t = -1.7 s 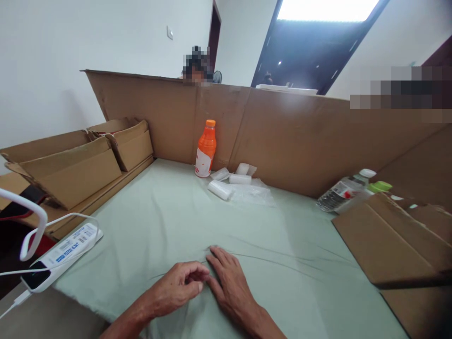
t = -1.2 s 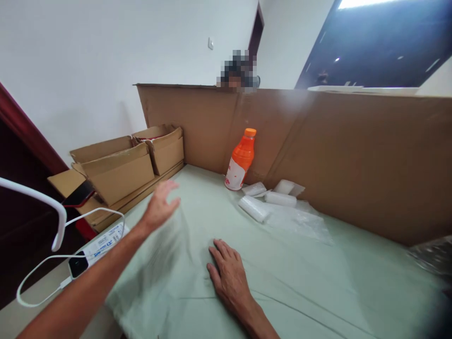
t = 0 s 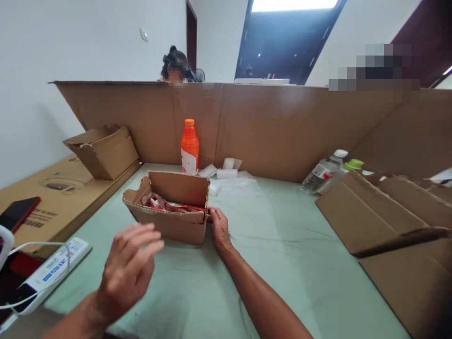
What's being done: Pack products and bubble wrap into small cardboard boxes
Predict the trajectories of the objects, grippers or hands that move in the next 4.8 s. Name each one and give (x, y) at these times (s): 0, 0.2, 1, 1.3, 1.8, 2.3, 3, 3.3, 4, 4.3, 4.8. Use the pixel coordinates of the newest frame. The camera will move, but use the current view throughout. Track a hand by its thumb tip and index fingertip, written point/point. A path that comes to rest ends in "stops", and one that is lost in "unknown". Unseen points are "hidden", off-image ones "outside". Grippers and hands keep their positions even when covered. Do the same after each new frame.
small open cardboard box with red snack packets: (172, 209) (172, 208) (173, 222) (170, 221) stops
bubble wrap strip: (213, 188) (213, 188) (213, 188) (213, 188) (213, 188) (207, 183) (229, 207) (228, 234) (226, 259) (221, 274) (217, 297)
left hand: (152, 250)/(168, 244) (157, 266)/(168, 265) (150, 251)/(144, 243) (156, 273)/(151, 262) (214, 268)/(222, 267) (218, 291)/(233, 281) (217, 283)/(228, 270) (217, 282)/(226, 264) (212, 267)/(222, 249) (210, 271)/(222, 260) (225, 290)/(223, 284)
right hand: (212, 208)/(205, 208) (211, 208)/(205, 208) (210, 210)/(206, 213) (212, 212)/(207, 217) (222, 208)/(217, 206) (211, 193)/(209, 188) (241, 204)/(238, 204) (240, 235)/(238, 236) (242, 293)/(240, 292) (238, 292)/(235, 270) (232, 297)/(225, 277)

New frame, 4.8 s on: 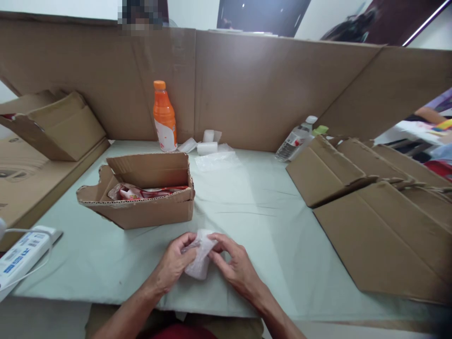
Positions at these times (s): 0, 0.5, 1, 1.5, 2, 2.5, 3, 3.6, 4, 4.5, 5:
bubble wrap strip: (201, 254) (205, 251) (209, 263) (202, 289) (221, 305) (218, 312) (217, 311) (171, 295) (165, 282) (174, 280) (170, 301)
left hand: (205, 247)/(204, 242) (188, 257)/(184, 260) (184, 252)/(180, 253) (188, 257)/(183, 259) (202, 272)/(199, 274) (193, 265)/(191, 270) (194, 272)/(189, 276) (172, 260)/(172, 262) (170, 243)/(170, 245) (177, 244)/(174, 247) (180, 256)/(176, 257)
right hand: (212, 252)/(205, 237) (238, 245)/(232, 239) (219, 252)/(216, 238) (223, 252)/(215, 250) (207, 268)/(207, 238) (218, 256)/(212, 257) (209, 264)/(202, 263) (202, 265)/(195, 254) (196, 257)/(190, 244) (199, 252)/(194, 231) (199, 252)/(195, 239)

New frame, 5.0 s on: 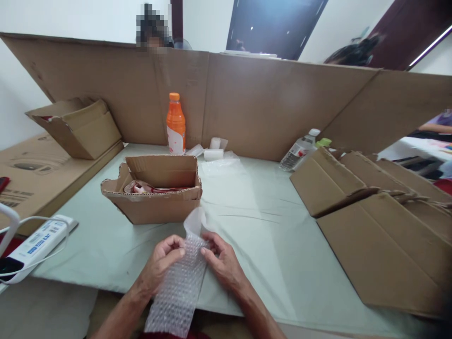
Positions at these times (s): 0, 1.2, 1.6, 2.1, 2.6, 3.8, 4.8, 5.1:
bubble wrap strip: (181, 278) (179, 272) (187, 259) (193, 265) (195, 274) (202, 259) (216, 232) (215, 229)
left hand: (186, 249)/(181, 251) (182, 241)/(182, 242) (181, 244)/(184, 241) (195, 238)/(198, 225) (191, 257)/(201, 252) (194, 248)/(199, 234) (194, 245)/(206, 241) (191, 246)/(205, 243)
right hand: (203, 250)/(199, 237) (203, 256)/(198, 239) (201, 246)/(192, 233) (215, 249)/(208, 233) (216, 226)/(212, 214) (237, 196)/(233, 196) (244, 260)/(232, 249) (226, 256)/(219, 258)

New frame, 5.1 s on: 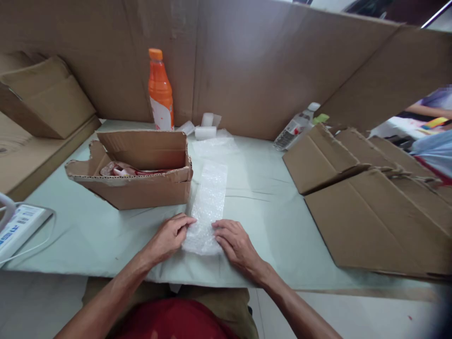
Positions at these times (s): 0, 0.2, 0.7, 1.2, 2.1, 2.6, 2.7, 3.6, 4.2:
bubble wrap strip: (208, 209) (209, 209) (211, 216) (208, 212) (202, 217) (199, 226) (199, 228) (199, 228) (189, 234)
left hand: (184, 227)/(198, 224) (183, 234)/(196, 226) (195, 231)/(198, 211) (192, 225)/(196, 205) (196, 242)/(199, 224) (190, 236)/(196, 222) (191, 242)/(197, 226) (189, 237)/(187, 220) (190, 236)/(190, 225)
right hand: (219, 235)/(213, 237) (226, 226)/(222, 233) (226, 220)/(222, 229) (219, 245)/(214, 232) (215, 242)/(208, 235) (211, 244)/(205, 235) (212, 240)/(206, 232) (209, 234)/(206, 227) (200, 243)/(202, 222)

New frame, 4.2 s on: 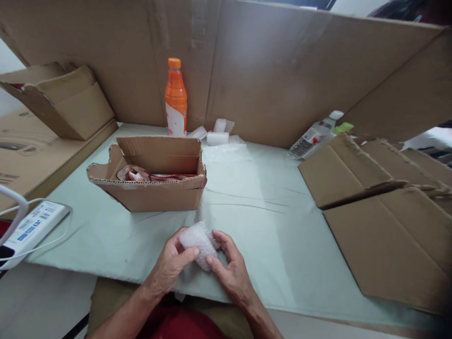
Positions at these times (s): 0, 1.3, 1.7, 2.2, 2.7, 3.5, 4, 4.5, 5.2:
small open cardboard box with red snack packets: (155, 175) (155, 175) (155, 175) (155, 175) (155, 175) (155, 175) (155, 175) (158, 171) (188, 184)
bubble wrap strip: (198, 245) (235, 202) (203, 159) (178, 162) (175, 163) (168, 174) (210, 192) stops
left hand: (200, 247)/(200, 235) (194, 240)/(198, 238) (194, 243)/(199, 240) (194, 250)/(202, 242) (197, 250)/(203, 244) (197, 252)/(203, 245) (179, 240)/(186, 237) (128, 202)/(113, 189) (159, 221)/(150, 206)
right hand: (209, 255)/(212, 233) (241, 202)/(239, 195) (208, 156)/(211, 152) (178, 152)/(179, 156) (187, 159)/(188, 162) (173, 171)/(178, 174) (218, 153)/(215, 154) (190, 198)/(194, 181) (218, 205)/(215, 199)

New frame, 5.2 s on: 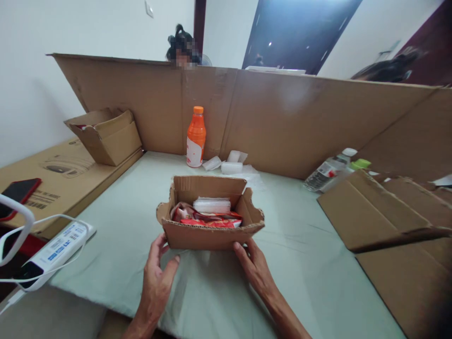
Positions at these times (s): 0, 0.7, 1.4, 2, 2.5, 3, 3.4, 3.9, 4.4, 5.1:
small open cardboard box with red snack packets: (208, 217) (227, 235) (223, 233) (224, 237) (223, 247) (224, 246) (218, 235) (229, 235) (246, 244) (246, 246)
left hand: (176, 253)/(168, 234) (184, 262)/(177, 241) (179, 258)/(175, 239) (183, 269)/(176, 247) (181, 283)/(174, 256) (183, 275)/(176, 254) (182, 268)/(174, 249) (191, 269)/(183, 250) (200, 296)/(195, 276) (202, 270)/(195, 249)
right hand: (236, 240)/(232, 233) (249, 276)/(249, 268) (241, 277)/(245, 258) (242, 280)/(245, 265) (245, 294)/(248, 274) (246, 296)/(249, 278) (241, 282)/(244, 264) (251, 276)/(253, 263) (269, 270)/(270, 256) (269, 274)/(276, 253)

